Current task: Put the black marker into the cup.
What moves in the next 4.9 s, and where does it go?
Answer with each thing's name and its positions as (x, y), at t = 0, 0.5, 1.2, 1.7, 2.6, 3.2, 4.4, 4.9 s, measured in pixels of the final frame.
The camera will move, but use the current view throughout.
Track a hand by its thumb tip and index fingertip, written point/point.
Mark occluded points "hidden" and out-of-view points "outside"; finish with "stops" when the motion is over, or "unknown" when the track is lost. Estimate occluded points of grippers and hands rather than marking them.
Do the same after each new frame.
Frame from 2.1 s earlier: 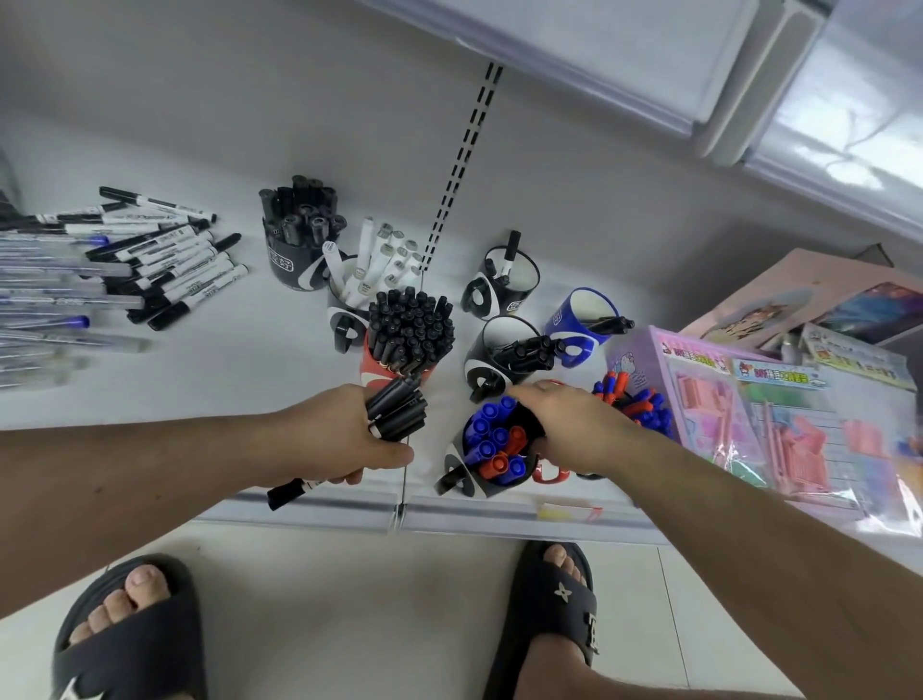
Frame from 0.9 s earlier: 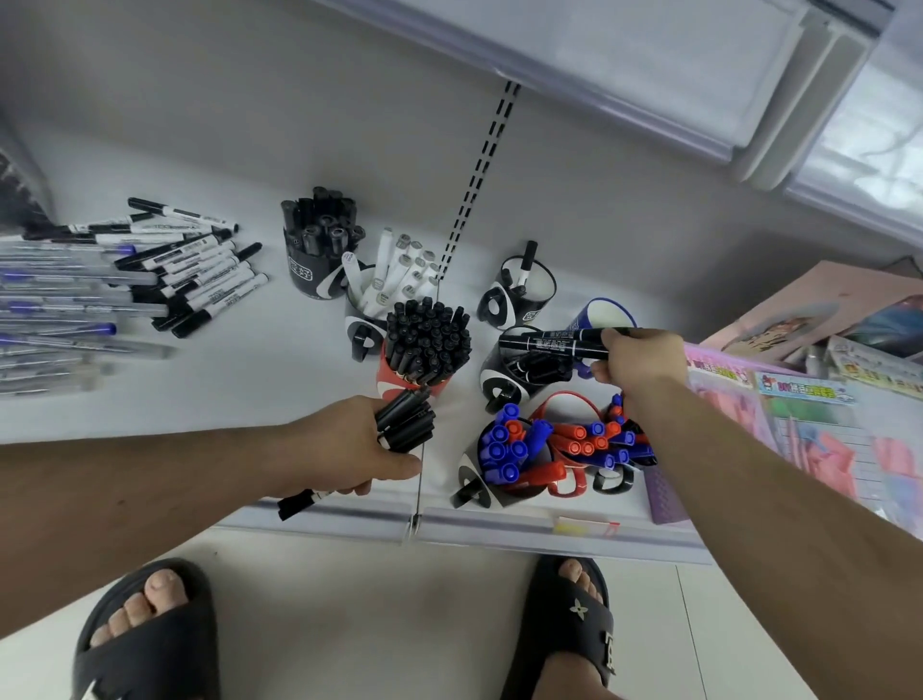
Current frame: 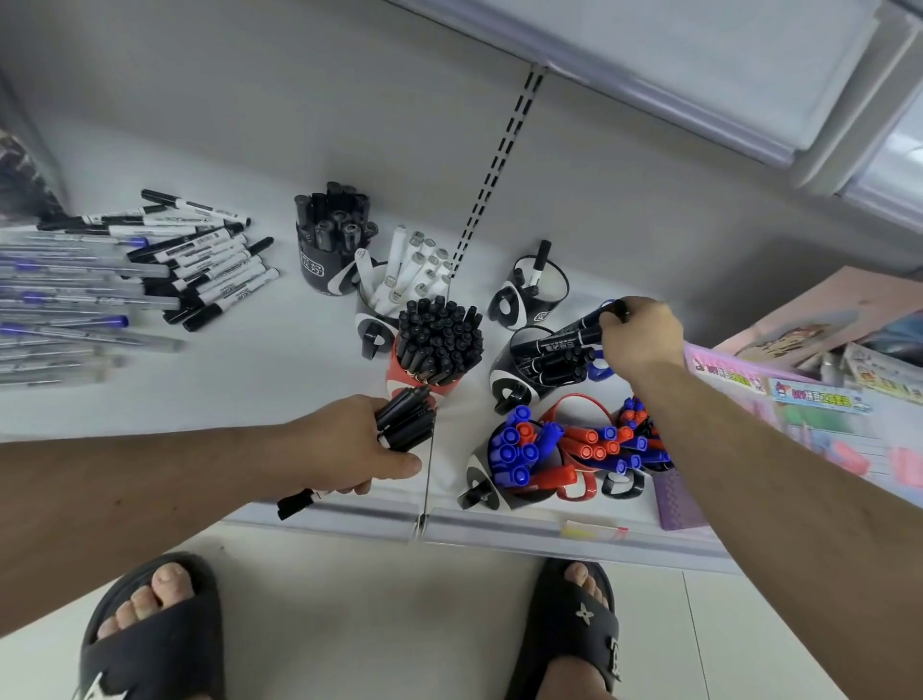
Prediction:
pair of black markers: (565, 336) (555, 336) (546, 330) stops
bundle of black-capped markers: (378, 439) (383, 436) (383, 425) (375, 426) (338, 369) (352, 361) (350, 307) (313, 337)
few white markers with black caps: hidden hidden hidden (426, 423) (508, 306) (469, 312) hidden hidden
black mug with white interior: (531, 293) (531, 293) (531, 293) (531, 293) (531, 293) hidden (539, 274) (529, 262)
left hand: (422, 460)/(400, 447) (426, 459)/(408, 442) (441, 445)/(415, 440) (427, 452)/(428, 440) (393, 363)/(366, 371) (401, 360)/(393, 364) (386, 326)/(368, 317) (344, 356)/(327, 347)
right hand: (617, 314)/(606, 322) (585, 324)/(583, 330) (450, 325)/(446, 330) (429, 381)/(423, 385) (527, 266)/(526, 283) (476, 283)/(478, 275) (470, 270)/(488, 289) (504, 263)/(503, 261)

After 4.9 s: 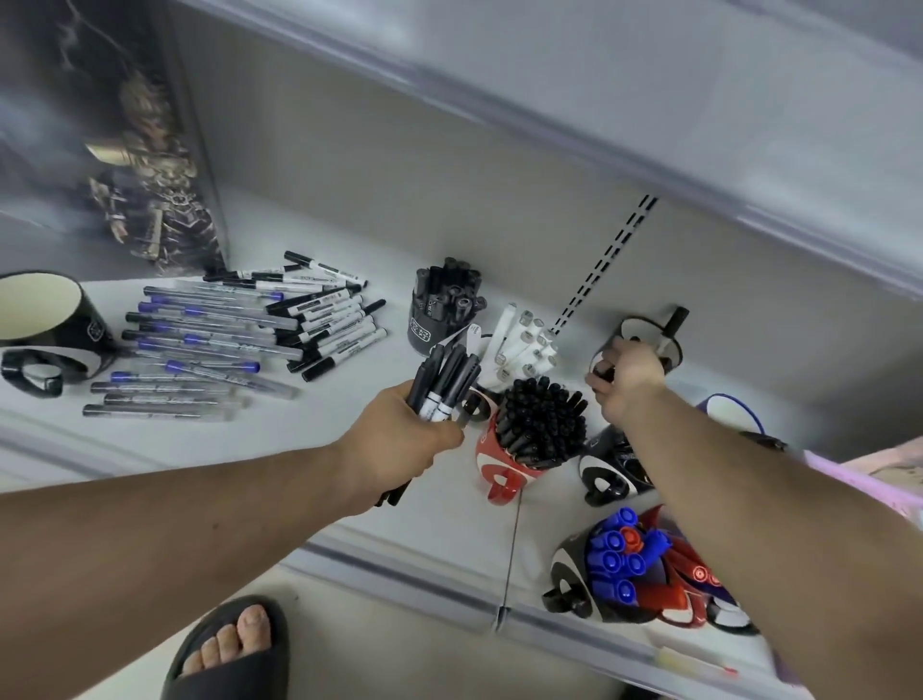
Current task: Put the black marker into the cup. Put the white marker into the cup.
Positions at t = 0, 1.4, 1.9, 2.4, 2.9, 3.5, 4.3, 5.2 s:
bundle of black-capped markers: (431, 411) (280, 453) (346, 483) (451, 428) (421, 438) (372, 455) stops
black mug with white interior: (642, 351) (373, 455) (365, 448) stops
bunch of white markers: (333, 328) (333, 328) (333, 328) (333, 328) (333, 328) (333, 328) (335, 334) (346, 370)
left hand: (457, 433)/(444, 423) (321, 462)/(315, 445) (348, 494)/(365, 455) (347, 431)/(347, 360) (340, 434)/(337, 427) (352, 483)/(357, 451) (252, 388)/(256, 378) (262, 400)/(264, 389)
right hand: (611, 346)/(612, 345) (377, 524)/(387, 542) (347, 446)/(364, 433) (486, 409)/(486, 413) (432, 418)/(444, 405) (344, 507)/(383, 406) (366, 358)/(344, 297) (373, 389)/(356, 356)

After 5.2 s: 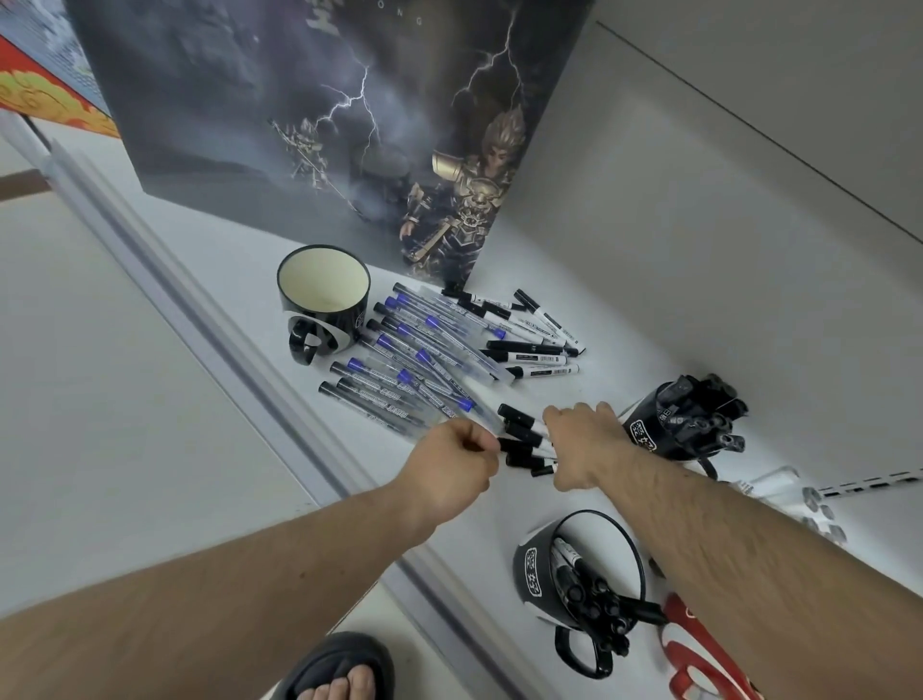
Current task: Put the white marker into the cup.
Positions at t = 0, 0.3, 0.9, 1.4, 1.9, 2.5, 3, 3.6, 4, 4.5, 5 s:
bunch of white markers: (537, 437) (536, 438) (617, 457) (648, 552) (621, 582) (612, 590) (525, 500) (514, 507) (513, 512) (529, 507) (521, 502)
pair of white markers: hidden hidden hidden hidden hidden (643, 623) (816, 577) (695, 556) (686, 561) (742, 562) (590, 574)
left hand: (486, 462)/(495, 452) (481, 463)/(491, 455) (599, 428)/(602, 440) (723, 499)/(763, 545) (668, 612)/(707, 582) (669, 612)/(693, 607) (578, 482)/(568, 494) (564, 501)/(548, 503) (571, 511)/(560, 509) (587, 510)/(587, 502) (574, 514)/(571, 497)
right hand: (563, 474)/(553, 429) (563, 464)/(557, 440) (584, 482)/(575, 431) (625, 583)/(683, 451) (741, 563)/(710, 517) (664, 484)/(668, 499) (884, 535)/(887, 547) (759, 561)/(734, 517) (757, 572)/(725, 528) (827, 588)/(796, 556) (590, 571)/(579, 523)

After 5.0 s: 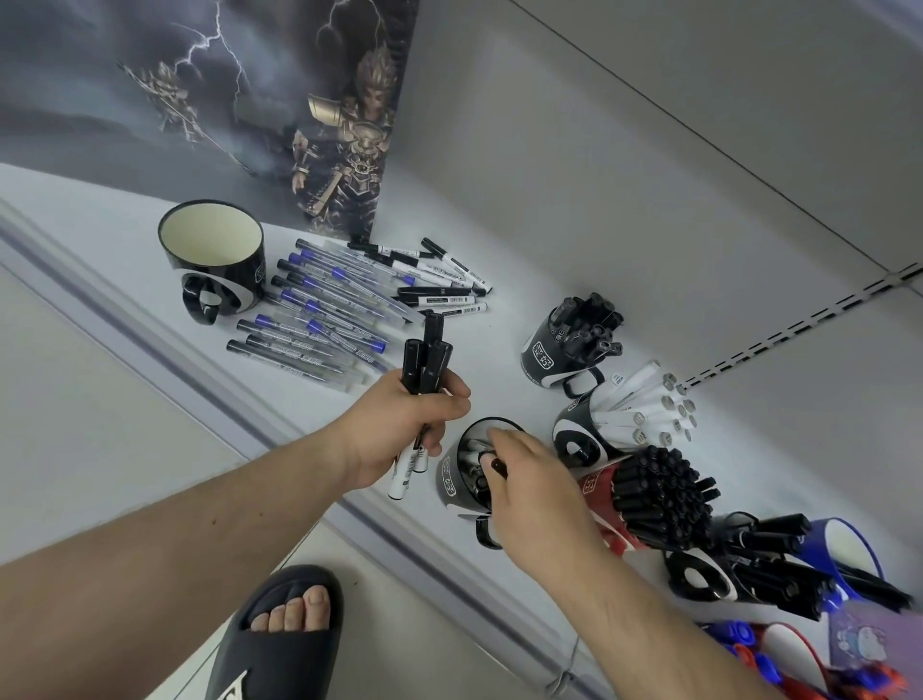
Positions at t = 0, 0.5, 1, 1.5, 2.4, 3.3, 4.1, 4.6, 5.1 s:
bunch of white markers: (418, 407) (425, 405) (462, 401) (550, 414) (508, 449) (489, 455) hidden hidden hidden
pair of white markers: (486, 459) (477, 462) (507, 478) hidden hidden hidden hidden hidden hidden
single white marker with black cap: hidden hidden hidden hidden hidden hidden (313, 289) (308, 282) (339, 303)
handful of white markers: (428, 283) (428, 283) (428, 283) (428, 283) (428, 283) (428, 283) (405, 281) (415, 282) (450, 344)
left hand: (466, 410)/(465, 400) (473, 412)/(472, 401) (504, 428)/(502, 414) (554, 436)/(534, 419) (479, 420)/(492, 414) (451, 364)/(460, 340) (317, 340)/(335, 332) (309, 337)/(333, 317) (338, 363)/(362, 345)
right hand: (490, 461)/(480, 426) (469, 480)/(492, 403) (599, 359)/(582, 328) (536, 389)/(539, 397) (494, 429)/(508, 390) (503, 222)/(483, 272) (428, 319)/(412, 254) (431, 303)/(403, 247) (444, 368)/(454, 334)

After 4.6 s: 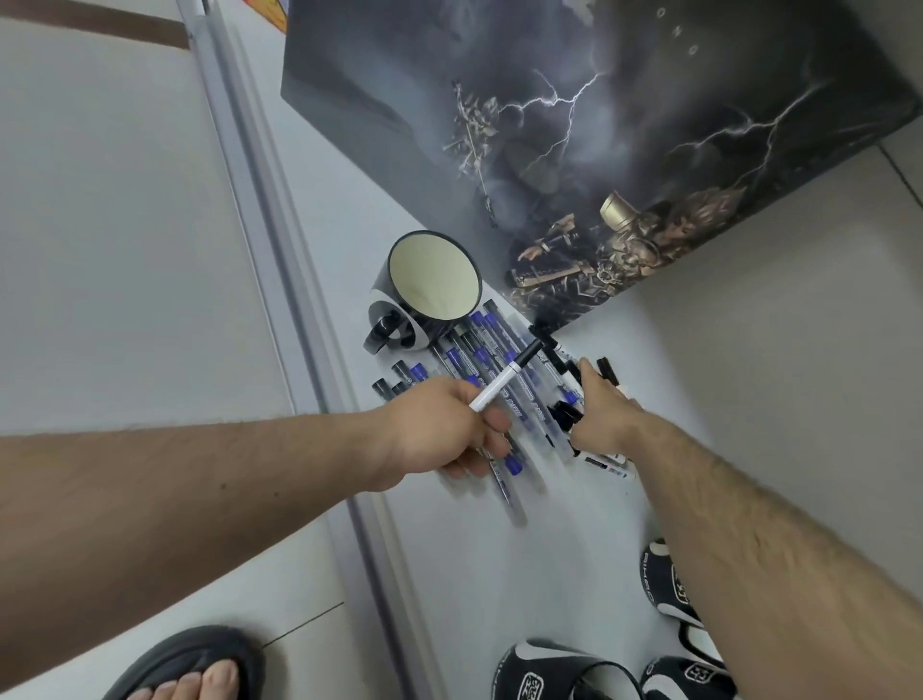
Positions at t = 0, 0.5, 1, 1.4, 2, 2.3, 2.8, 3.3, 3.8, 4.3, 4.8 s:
single white marker with black cap: (502, 380) (518, 418) (530, 441) (520, 401) hidden hidden hidden hidden hidden hidden hidden
handful of white markers: (580, 408) (581, 497) (617, 516) (528, 515) (452, 454) (458, 459) (456, 472) (533, 527) outside outside outside
white marker with black cap: (609, 372) (609, 372) (609, 372) (609, 372) (619, 395) (643, 427) (575, 421) (740, 594) outside outside outside
thin white double-ended marker: hidden (580, 374) (580, 374) (580, 374) (580, 374) (580, 374) (568, 399) outside hidden hidden hidden
left hand: (469, 438)/(505, 432) (481, 484)/(516, 478) (545, 482)/(512, 500) (544, 400)/(562, 460) (497, 446)/(494, 438) (497, 455)/(495, 444) (499, 485)/(490, 457) (598, 566)/(600, 532) outside outside outside
right hand: (586, 442)/(584, 361) (561, 521)/(586, 483) (587, 505)/(599, 477) (470, 518)/(500, 404) (588, 433)/(623, 423) (638, 448)/(645, 448) (576, 443)/(579, 436) (723, 582)/(718, 550) outside outside outside

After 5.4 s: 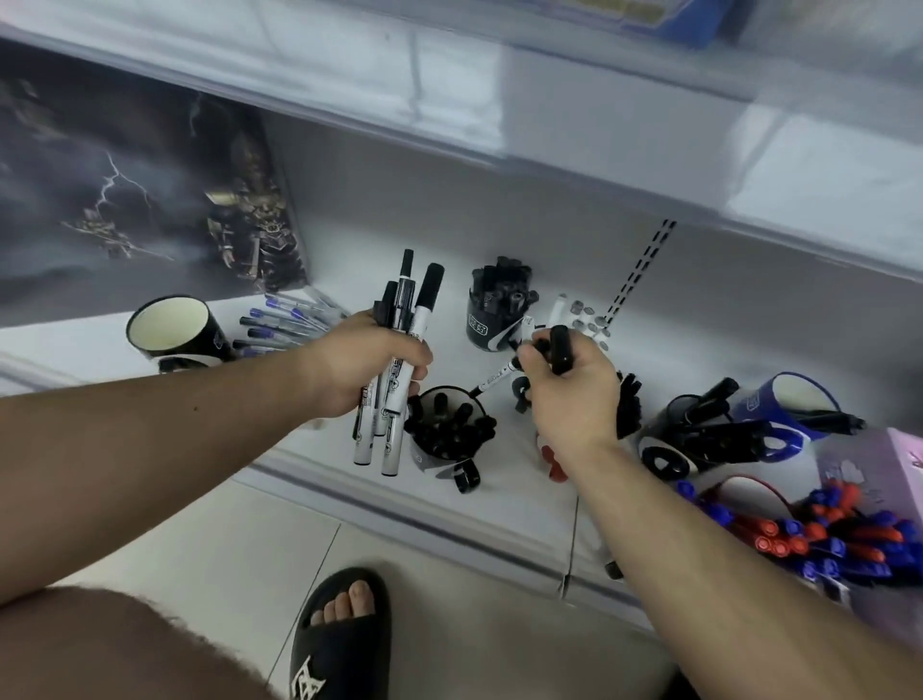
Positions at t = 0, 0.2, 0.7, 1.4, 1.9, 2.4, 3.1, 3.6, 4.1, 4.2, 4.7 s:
handful of white markers: (397, 372) (387, 364) (432, 378) (442, 372) (384, 385) (402, 405) (410, 436) (390, 374) (372, 366) (371, 362) (397, 355)
white marker with black cap: (561, 354) (499, 381) (573, 425) (583, 380) (453, 395) hidden hidden hidden hidden hidden hidden
thin white double-ended marker: (502, 372) (471, 391) hidden hidden hidden hidden hidden hidden hidden hidden hidden
thin white double-ended marker: hidden hidden hidden hidden (398, 304) (445, 312) (539, 341) (507, 382) (441, 392) hidden hidden
left hand: (428, 363)/(426, 351) (419, 358)/(419, 347) (466, 366)/(466, 359) (483, 379)/(486, 351) (420, 395)/(429, 366) (427, 430)/(450, 393) (442, 436)/(481, 419) (426, 369)/(436, 339) (408, 369)/(416, 325) (406, 364)/(416, 318) (420, 377)/(437, 303)
right hand: (523, 345)/(527, 344) (478, 379)/(484, 389) (583, 346)/(562, 380) (608, 352)/(609, 365) (452, 381)/(461, 374) (490, 321)/(462, 305) (573, 306)/(546, 311) (510, 384)/(489, 388) (456, 394)/(427, 366) (441, 397)/(424, 359) (488, 344)/(474, 296)

